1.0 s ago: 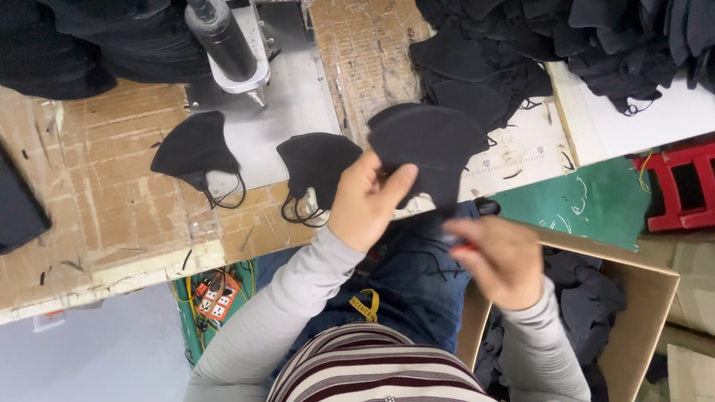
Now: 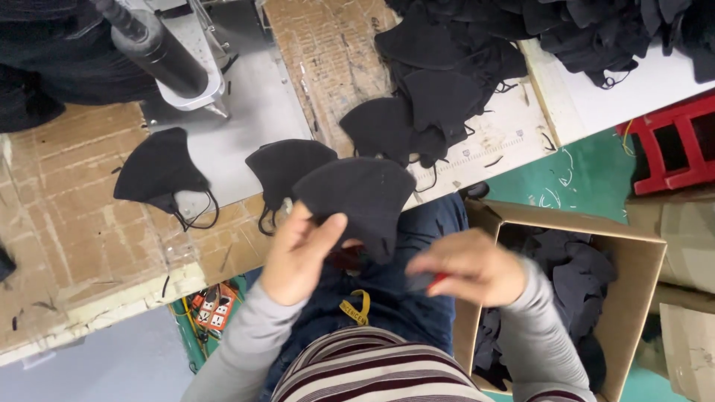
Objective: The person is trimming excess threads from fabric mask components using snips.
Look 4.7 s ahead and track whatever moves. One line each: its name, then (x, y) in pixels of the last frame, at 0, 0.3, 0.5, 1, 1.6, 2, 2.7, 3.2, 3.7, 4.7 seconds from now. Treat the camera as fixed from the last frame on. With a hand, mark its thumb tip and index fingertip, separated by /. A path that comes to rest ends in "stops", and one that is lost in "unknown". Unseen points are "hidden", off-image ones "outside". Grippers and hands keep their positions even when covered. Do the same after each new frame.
red thread snips: (430, 280) (470, 98) (487, 102) (555, 213) (456, 153) (386, 98) (425, 207) (412, 205) (425, 244) (477, 206)
black fabric mask: (357, 199) (292, 175) (291, 168) (291, 168) (291, 168) (291, 168) (291, 168) (291, 168) (291, 168) hidden
black fabric mask: (441, 98) (436, 98) (443, 105) (512, 212) hidden hidden hidden hidden hidden hidden
black fabric mask: (378, 125) (378, 125) (378, 125) (378, 125) (378, 125) (372, 130) (397, 138) (387, 139) (384, 148) (296, 162)
left hand: (336, 218)/(341, 188) (274, 190)/(252, 175) (301, 177)/(262, 143) (450, 251)/(450, 255) (390, 295)/(395, 270) (333, 242)/(331, 220) (383, 164)/(375, 179) (386, 168)/(375, 186) (378, 175)/(377, 173) (285, 174)/(262, 166)
right hand: (430, 268)/(423, 242) (458, 105)/(479, 76) (468, 113)/(483, 108) (531, 216)/(538, 212) (446, 154)/(450, 141) (382, 114)/(389, 98) (420, 211)/(419, 184) (404, 214)/(407, 186) (420, 244)/(417, 221) (471, 214)/(471, 194)

